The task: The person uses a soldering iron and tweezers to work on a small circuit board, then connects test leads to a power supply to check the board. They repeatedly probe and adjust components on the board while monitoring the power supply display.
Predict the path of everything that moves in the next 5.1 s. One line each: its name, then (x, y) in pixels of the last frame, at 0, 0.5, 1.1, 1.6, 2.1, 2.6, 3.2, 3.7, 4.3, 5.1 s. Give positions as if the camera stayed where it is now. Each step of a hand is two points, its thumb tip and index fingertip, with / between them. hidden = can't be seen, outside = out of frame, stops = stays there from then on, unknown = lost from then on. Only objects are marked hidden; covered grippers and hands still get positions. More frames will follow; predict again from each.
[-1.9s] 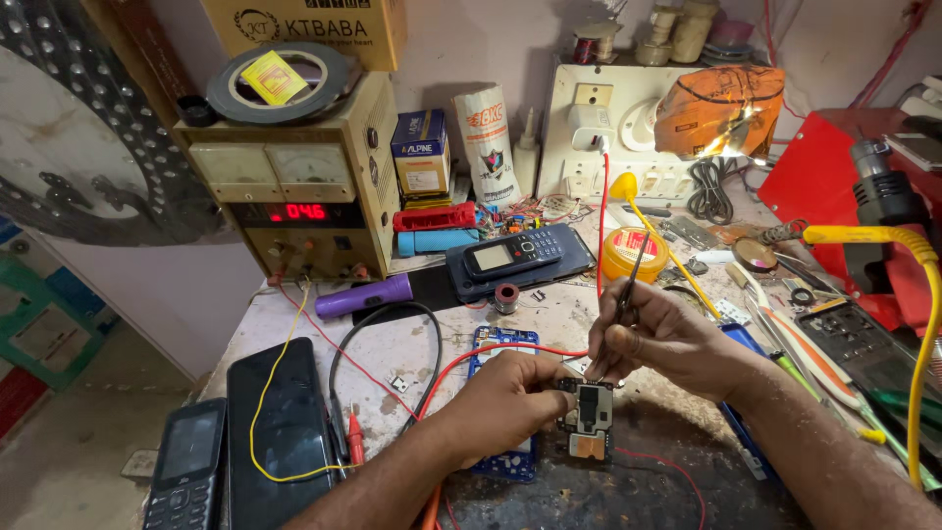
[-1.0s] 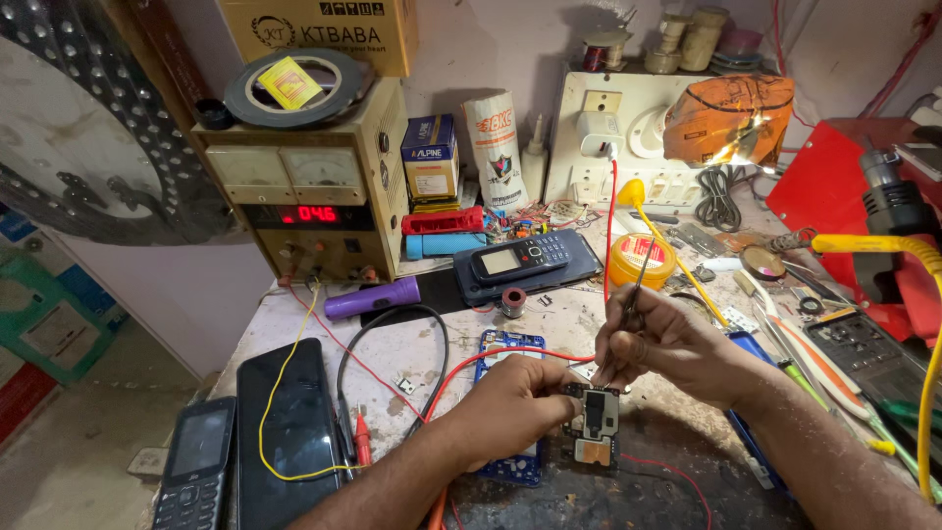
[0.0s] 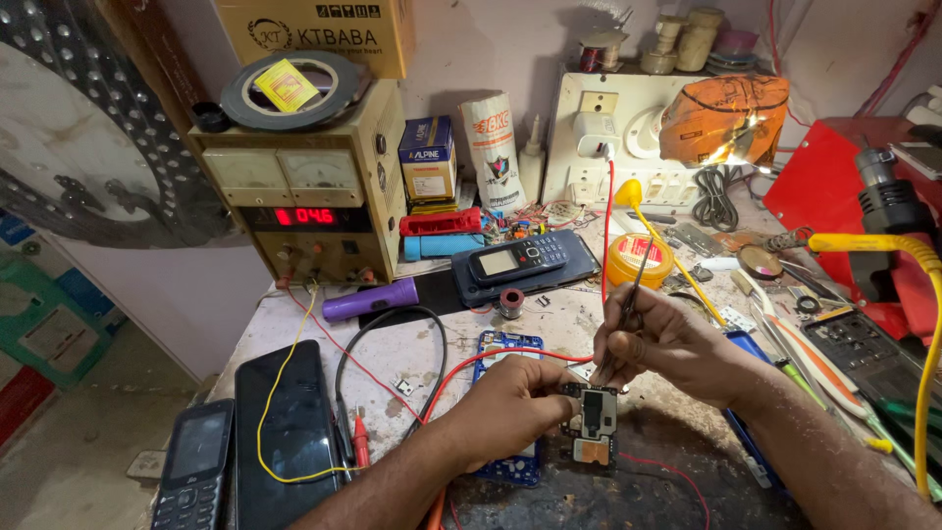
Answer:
small phone circuit board: (592, 425) (588, 423) (593, 417) (593, 403) (591, 383) (634, 412) (643, 434) (638, 441) stops
metal tweezers: (629, 308) (626, 308) (623, 297) (603, 353) stops
left hand: (572, 410)/(585, 408) (572, 408)/(588, 408) (578, 404)/(584, 412) (572, 387)/(585, 381) (569, 369)/(578, 371) (576, 393)/(585, 372) (625, 436)/(625, 413) (607, 440)/(605, 432) (649, 512)/(635, 405) (657, 491)/(636, 397)
right hand: (616, 336)/(610, 330) (623, 333)/(611, 328) (610, 337)/(628, 334) (627, 360)/(634, 353) (633, 450)/(628, 448) (659, 435)/(653, 420) (678, 448)/(703, 413) (785, 367)/(783, 350) (655, 291)/(671, 242) (636, 289)/(639, 232)

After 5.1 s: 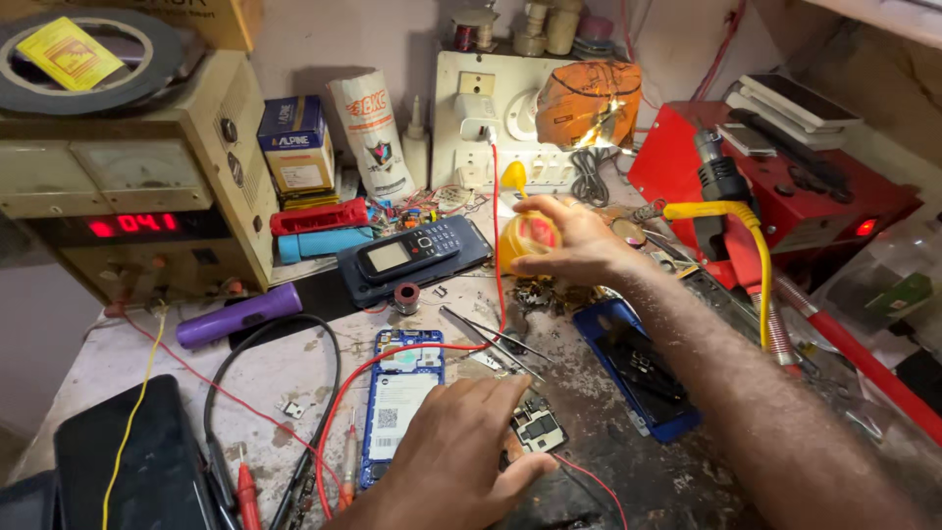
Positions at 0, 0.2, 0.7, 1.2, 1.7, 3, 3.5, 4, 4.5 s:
metal tweezers: (492, 340) (492, 340) (476, 328) (577, 229) (557, 217) (623, 464) (640, 450) (628, 465) (593, 483)
yellow flux jar lid with red label: (537, 233) (570, 215) (587, 260) stops
left hand: (550, 468)/(525, 379) (536, 477)/(522, 384) (530, 472)/(513, 392) (529, 453)/(513, 370) (527, 466)/(511, 371) (528, 455)/(507, 357) outside/(581, 452) (530, 463)/(510, 421) (525, 464)/(502, 446)
right hand: (521, 270)/(520, 213) (544, 225)/(572, 184) (488, 344)/(491, 317) (576, 228)/(584, 222) (547, 212)/(552, 215) (629, 483)/(645, 479) (658, 475)/(674, 478) (643, 499)/(659, 496) outside/(637, 528)

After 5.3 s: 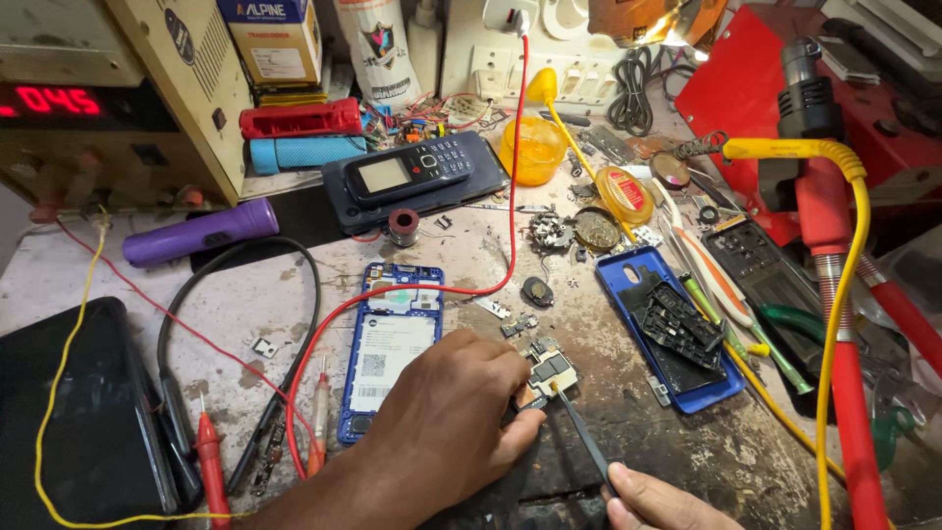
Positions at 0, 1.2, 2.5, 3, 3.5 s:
metal tweezers: (592, 449) (626, 438) (607, 441) (598, 446) (596, 444)
left hand: (533, 421)/(506, 402) (534, 426)/(509, 355) (534, 422)/(508, 346) (535, 422)/(508, 349) (546, 426)/(521, 346)
right hand: (617, 510)/(617, 474) (652, 477)/(677, 484) (643, 513)/(630, 481) (631, 480)/(611, 461) (631, 488)/(612, 467)

